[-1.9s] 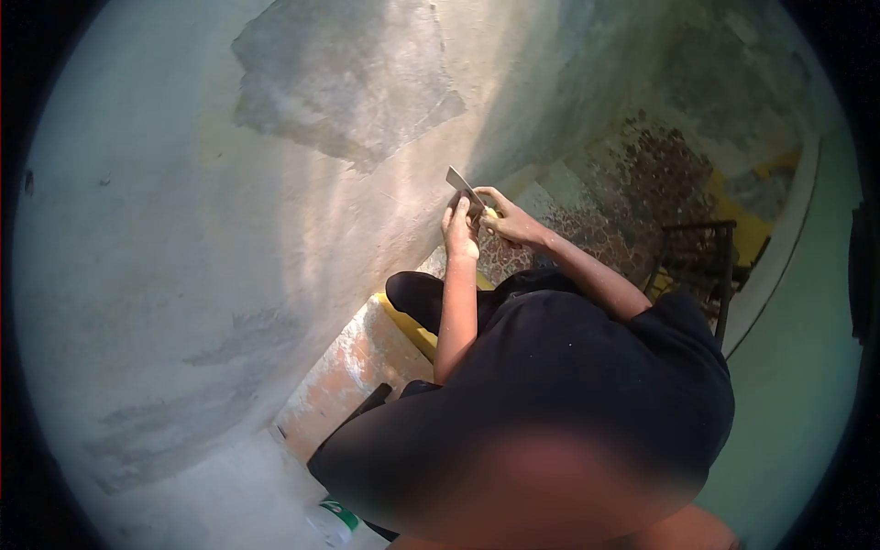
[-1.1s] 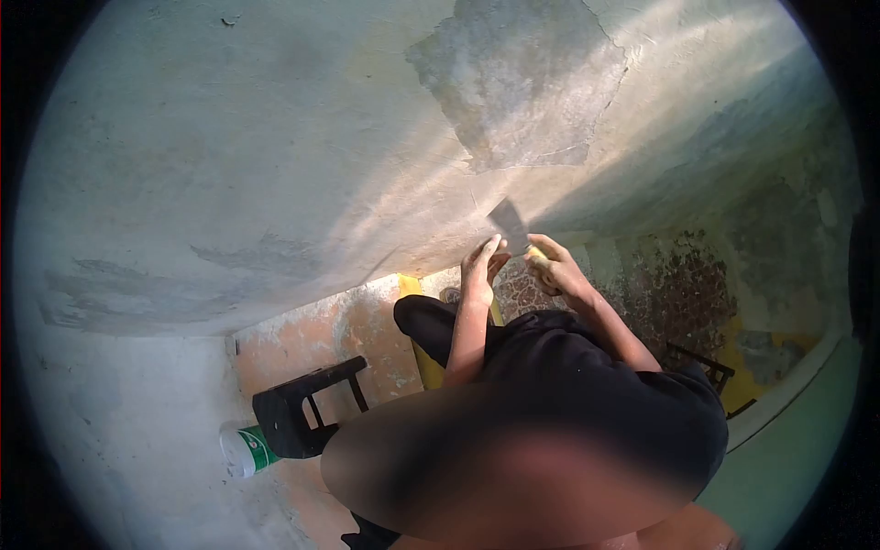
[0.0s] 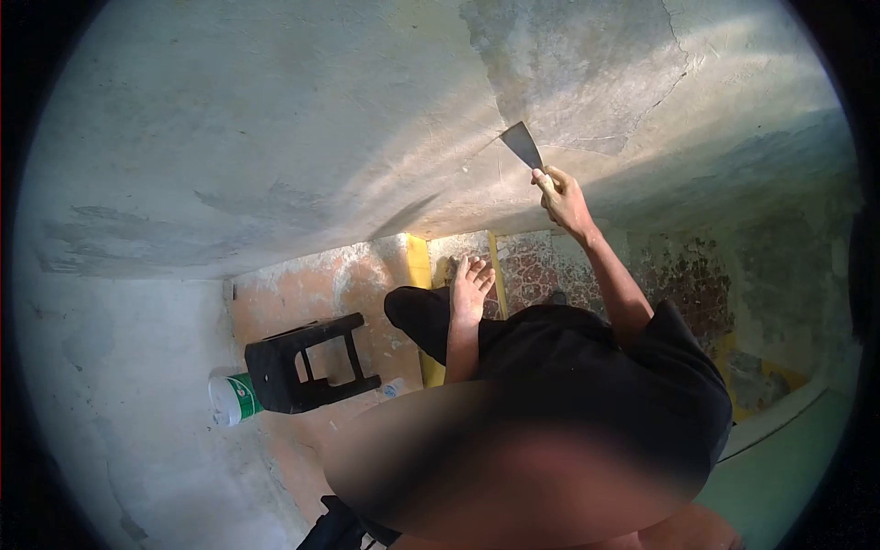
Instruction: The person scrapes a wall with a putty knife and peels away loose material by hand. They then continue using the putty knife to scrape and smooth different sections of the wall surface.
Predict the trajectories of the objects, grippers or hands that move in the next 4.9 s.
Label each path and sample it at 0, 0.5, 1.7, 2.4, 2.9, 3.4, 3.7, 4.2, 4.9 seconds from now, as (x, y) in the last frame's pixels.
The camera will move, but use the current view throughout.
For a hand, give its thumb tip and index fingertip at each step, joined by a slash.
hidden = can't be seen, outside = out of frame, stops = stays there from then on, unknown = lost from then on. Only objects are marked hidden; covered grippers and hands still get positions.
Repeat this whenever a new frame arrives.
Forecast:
putty knife with yellow handle: (535, 162) (493, 135) (475, 143) (549, 186) (534, 198) (523, 145) (553, 192) (467, 173) (416, 157)
left hand: (464, 259)/(475, 262) (460, 267)/(469, 268) (457, 276)/(468, 274) (452, 272)/(462, 271) (464, 272)/(476, 271) (459, 271)/(472, 268) (463, 272)/(476, 272) (459, 266)/(470, 263) (460, 261)/(470, 260)
right hand: (535, 172)/(537, 187) (492, 149)/(492, 164) (474, 154)/(488, 180) (546, 189)/(561, 217) (531, 211)/(541, 218) (527, 167)/(530, 165) (560, 212)/(558, 205) (478, 184)/(484, 187) (425, 176)/(431, 172)

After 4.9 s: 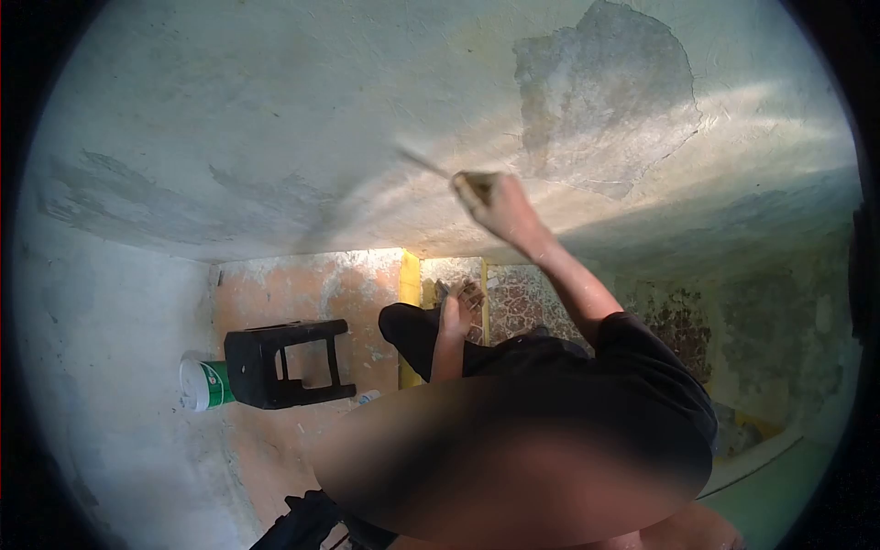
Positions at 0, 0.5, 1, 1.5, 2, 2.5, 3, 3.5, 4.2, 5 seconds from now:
putty knife with yellow handle: (443, 173) (589, 182) (577, 180) (560, 162) (536, 183) (570, 182) (591, 180) (529, 159) (543, 170) (584, 186)
left hand: (459, 281)/(469, 281) (459, 276)/(470, 279) (456, 276)/(468, 278) (462, 267)/(473, 267) (464, 273)/(474, 274) (472, 275)/(483, 276) (483, 280)/(493, 282) (481, 276)/(491, 277) (473, 276)/(484, 276) (474, 270)/(484, 268)
right hand: (450, 192)/(454, 190) (597, 191)/(592, 194) (590, 196)/(588, 197) (575, 178)/(579, 174) (549, 191)/(557, 190) (583, 200)/(588, 195) (601, 193)/(606, 186) (541, 173)/(543, 161) (553, 192)/(557, 179) (587, 200)/(589, 189)

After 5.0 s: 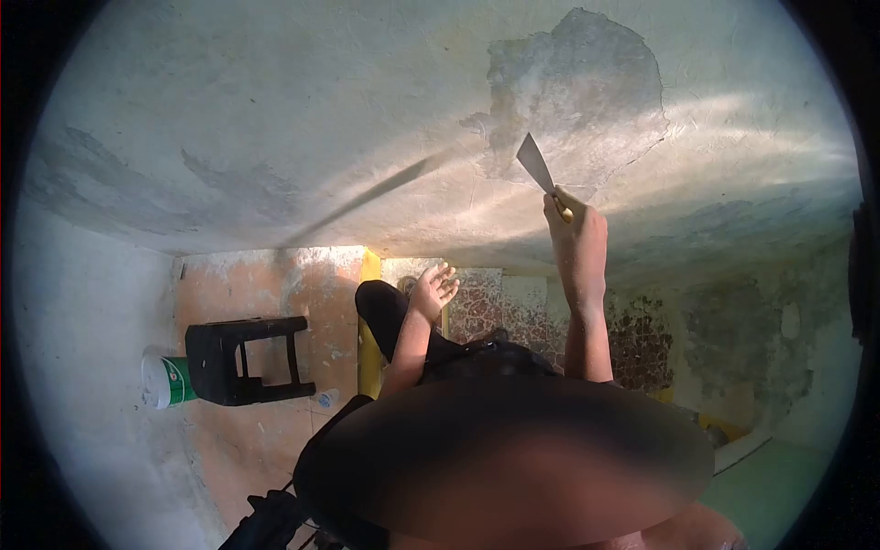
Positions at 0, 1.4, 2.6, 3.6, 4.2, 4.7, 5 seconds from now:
putty knife with yellow handle: (547, 184) (535, 193) (513, 176) (480, 172) (499, 167) (476, 172) (466, 177)
left hand: (435, 267)/(445, 266) (352, 173)/(332, 172) stops
right hand: (549, 198)/(552, 188) (541, 207)/(541, 206) (521, 194)/(524, 186) (491, 186)/(494, 176) (504, 183)/(507, 179) (486, 187)/(489, 175) (472, 191)/(485, 201)

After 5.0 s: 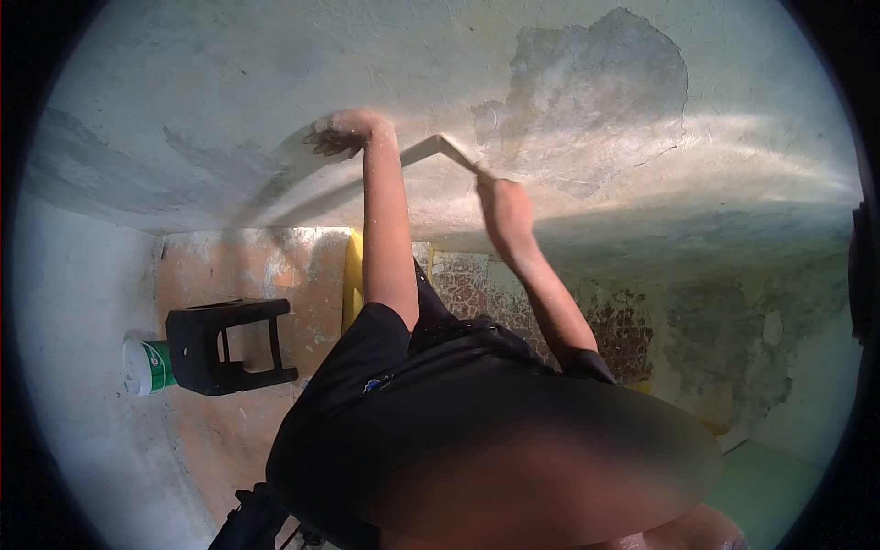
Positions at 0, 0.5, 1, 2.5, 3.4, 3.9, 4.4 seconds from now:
putty knife with yellow handle: (472, 166) (485, 175) (538, 200) (505, 186) (503, 200) (496, 190) (498, 202)
left hand: (350, 153)/(322, 149) (335, 128)/(311, 136) (346, 152)/(318, 146) unknown
right hand: (477, 182)/(490, 193) (493, 193)/(494, 186) (539, 208)/(539, 201) (517, 207)/(521, 202) (506, 213)/(510, 204) (493, 205)/(499, 203) (506, 219)/(510, 211)

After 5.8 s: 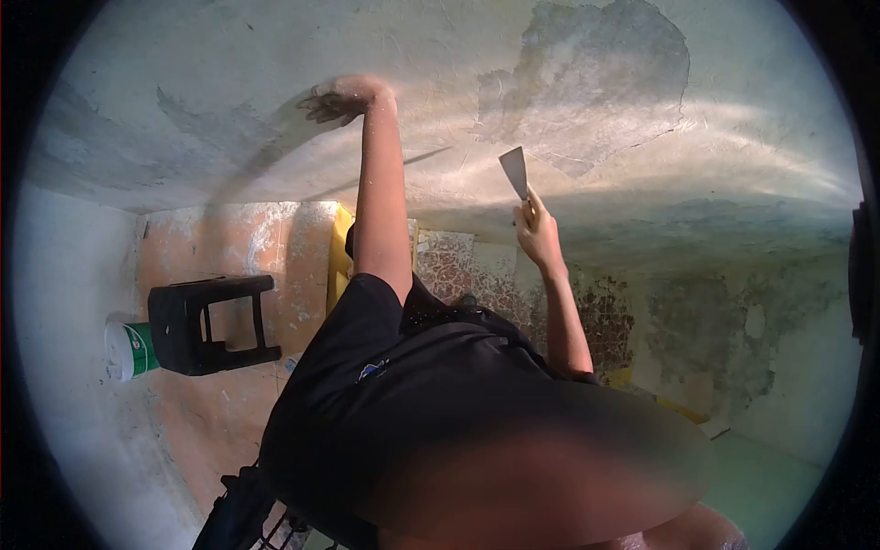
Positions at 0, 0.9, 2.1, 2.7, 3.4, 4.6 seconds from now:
putty knife with yellow handle: (523, 192) (499, 155) (484, 151) (509, 175) (481, 128) (514, 108)
left hand: (341, 106)/(316, 112) (324, 117)/(302, 114) (313, 96)/(302, 118) (311, 132)/(294, 108) (320, 120)/(294, 118) (310, 91)/(297, 112)
right hand: (515, 206)/(523, 188) (505, 169)/(510, 165) (496, 170)/(505, 166) (509, 183)/(515, 184) (487, 145)/(488, 144) (513, 125)/(503, 134)

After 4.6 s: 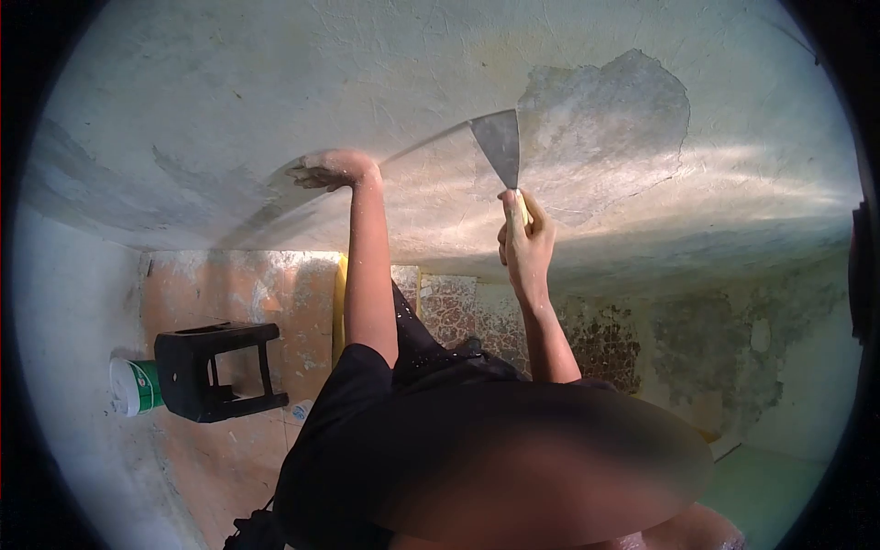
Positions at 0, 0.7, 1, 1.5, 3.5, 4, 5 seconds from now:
putty knife with yellow handle: (510, 180) (525, 184) (545, 203) (552, 204) (543, 164) (570, 236) (536, 172)
left hand: (305, 156)/(293, 175) (312, 176)/(291, 178) unknown
right hand: (510, 200)/(500, 207) (525, 201)/(520, 201) (543, 218)/(545, 214) (555, 213)/(559, 210) (554, 189)/(562, 173) (577, 254)/(578, 249) (544, 188)/(546, 181)

